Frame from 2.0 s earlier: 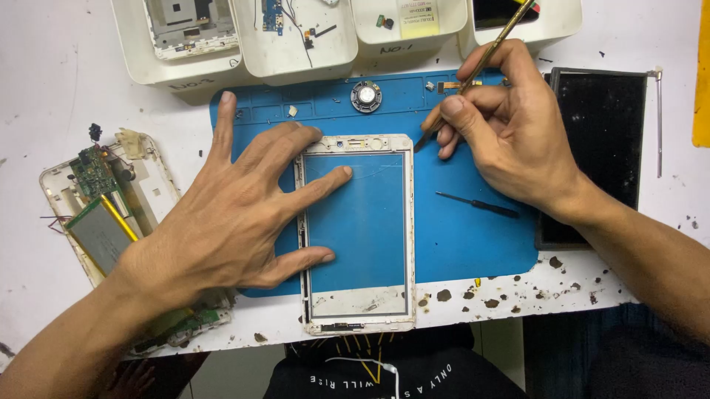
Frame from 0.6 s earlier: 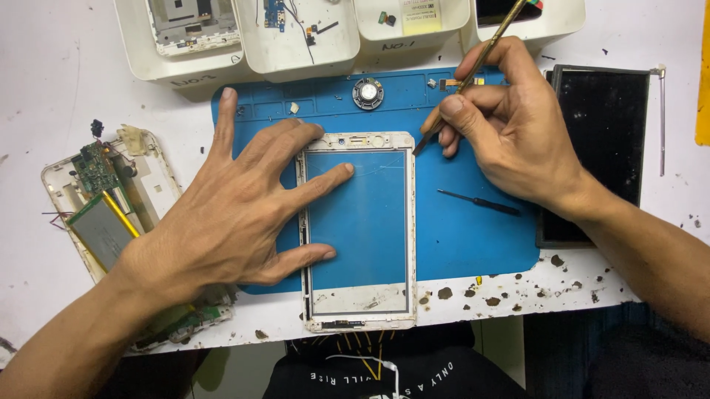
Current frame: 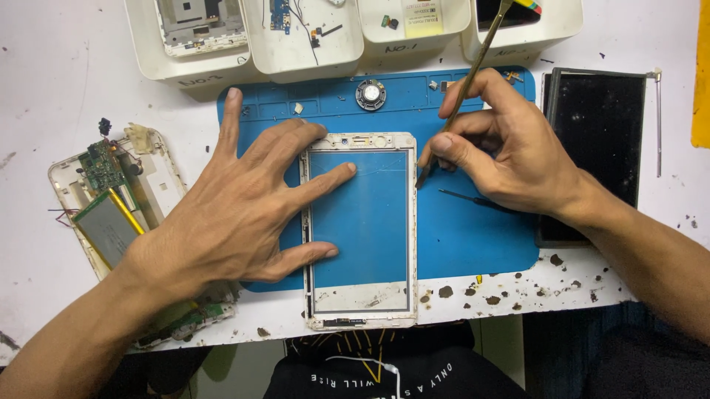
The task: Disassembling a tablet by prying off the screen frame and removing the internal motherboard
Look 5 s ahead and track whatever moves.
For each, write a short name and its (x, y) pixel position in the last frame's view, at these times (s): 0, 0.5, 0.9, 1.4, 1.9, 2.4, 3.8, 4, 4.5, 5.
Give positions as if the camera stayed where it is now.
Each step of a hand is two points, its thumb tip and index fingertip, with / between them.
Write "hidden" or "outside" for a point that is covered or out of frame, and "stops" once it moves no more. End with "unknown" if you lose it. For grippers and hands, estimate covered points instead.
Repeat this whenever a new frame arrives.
long brass-colored metal pry tool: (466, 86) (456, 88) (462, 96) (438, 118) (430, 129) (412, 132) (413, 130) (413, 132) (593, 210) (458, 328)
right hand: (435, 143)/(446, 116) (424, 164)/(436, 138) (429, 160)/(439, 136) (420, 193)/(417, 166) (415, 203)/(414, 176) (407, 201)/(401, 181) (408, 204)/(400, 181) (406, 206)/(403, 184) (495, 204)/(479, 180) (429, 294)/(426, 272)

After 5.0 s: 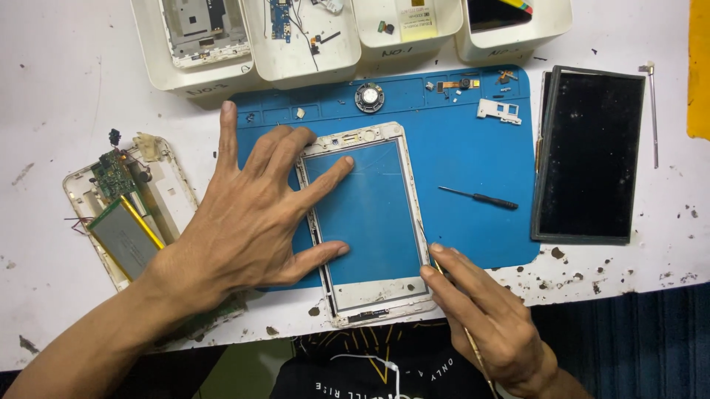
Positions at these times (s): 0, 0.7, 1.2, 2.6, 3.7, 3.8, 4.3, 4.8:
long brass-colored metal pry tool: (461, 321) (430, 312) (430, 315) (433, 310) (435, 308) (429, 285) stops
right hand: (433, 290)/(428, 268) (403, 298)/(417, 248) (403, 306)/(408, 258) (404, 295)/(412, 246) (410, 294)/(413, 243) (400, 277)/(408, 228) stops

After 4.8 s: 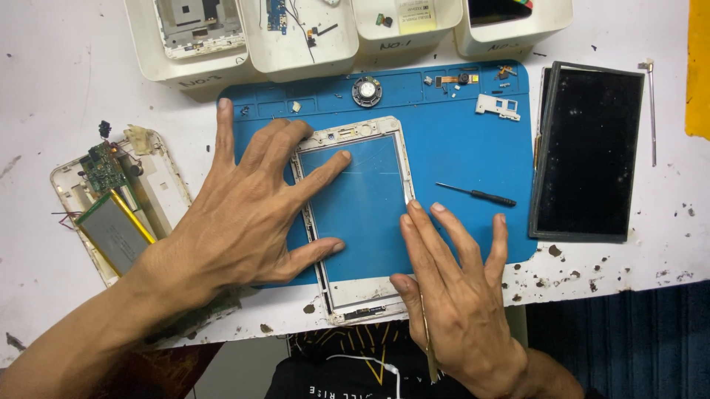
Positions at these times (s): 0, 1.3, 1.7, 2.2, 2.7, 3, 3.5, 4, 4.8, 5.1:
long brass-colored metal pry tool: (420, 285) (409, 242) (407, 233) (412, 254) (409, 239) (436, 332) (427, 303) (407, 240) (426, 310) (425, 307)
right hand: (393, 272)/(404, 220) (386, 230)/(397, 177) (382, 218)/(396, 164) (387, 240)/(401, 188) (382, 227)/(399, 173) (408, 318)/(416, 262) (398, 284)/(409, 232) (380, 218)/(392, 164) (398, 290)/(409, 237) (396, 288)/(408, 237)

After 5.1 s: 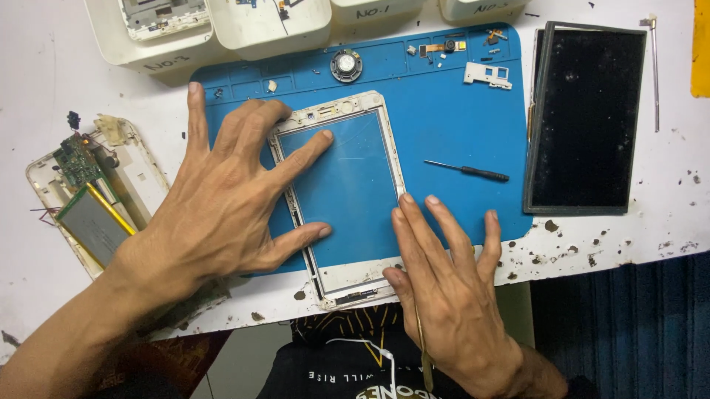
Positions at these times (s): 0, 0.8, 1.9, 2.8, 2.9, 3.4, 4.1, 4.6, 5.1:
long brass-colored metal pry tool: (415, 290) (416, 297) (413, 288) (405, 267) (409, 277) (405, 272) (404, 271) (403, 254) (398, 243)
right hand: (386, 272)/(396, 219) (386, 274)/(395, 220) (385, 266)/(394, 211) (377, 252)/(388, 194) (379, 255)/(388, 199) (376, 252)/(389, 195) (375, 250)/(390, 192) (375, 234)/(386, 177) (371, 221)/(382, 165)

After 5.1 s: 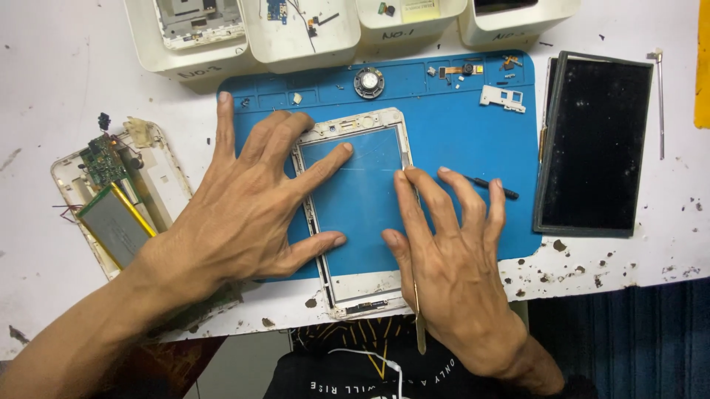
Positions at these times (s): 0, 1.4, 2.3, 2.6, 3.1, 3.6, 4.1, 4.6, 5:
long brass-colored metal pry tool: (413, 255) (425, 296) (425, 299) (409, 248) (426, 308) (424, 306) (428, 316) (423, 307) (426, 310)
right hand: (386, 233)/(400, 178) (398, 274)/(410, 222) (396, 274)/(407, 220) (383, 226)/(396, 171) (397, 283)/(409, 229) (394, 283)/(410, 230) (400, 296)/(412, 240) (395, 281)/(408, 225) (396, 287)/(410, 232)

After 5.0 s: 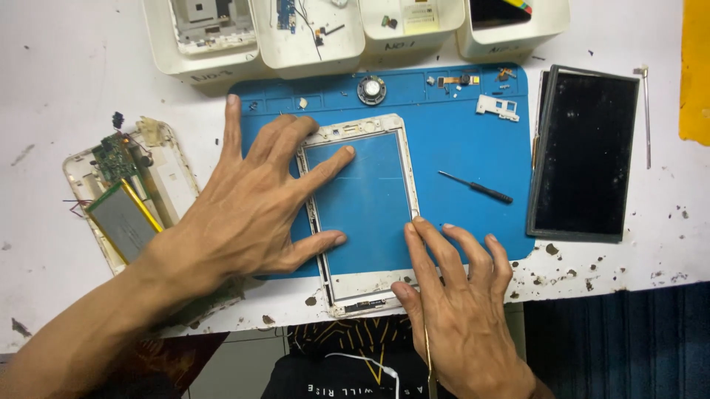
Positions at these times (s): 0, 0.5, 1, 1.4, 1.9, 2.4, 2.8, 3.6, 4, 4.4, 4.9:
white tablet screen frame with clear glass: (359, 214) (359, 214) (359, 214) (364, 215) (357, 209) (354, 227) (362, 186) (362, 191) (362, 193) (362, 197) (364, 198)
long brass-colored metal pry tool: (425, 307) (424, 305) (412, 258) (455, 330) (566, 301) (557, 281) (558, 267) (605, 246) (632, 224) (615, 210) (555, 209)
small black screwdriver: (476, 186) (476, 186) (476, 186) (476, 186) (476, 186) (476, 186) (482, 168) (504, 167) stops
left hand: (345, 244)/(349, 150) (343, 244)/(349, 150) (345, 244)/(349, 149) (350, 244)/(346, 148) (351, 243)/(311, 148) (318, 191)/(261, 176) (286, 171)/(249, 196) (288, 187)/(240, 203) (338, 251)/(350, 178) (348, 258)/(349, 188) (344, 262)/(346, 181)
right hand: (396, 286)/(410, 232) (398, 284)/(408, 229) (386, 237)/(398, 182) (424, 313)/(416, 255) (516, 274)/(533, 266) (513, 260)/(528, 245) (533, 257)/(546, 236) (697, 271)/(611, 239) (654, 249)/(652, 224) (648, 316)/(585, 232) (530, 218)/(509, 191)

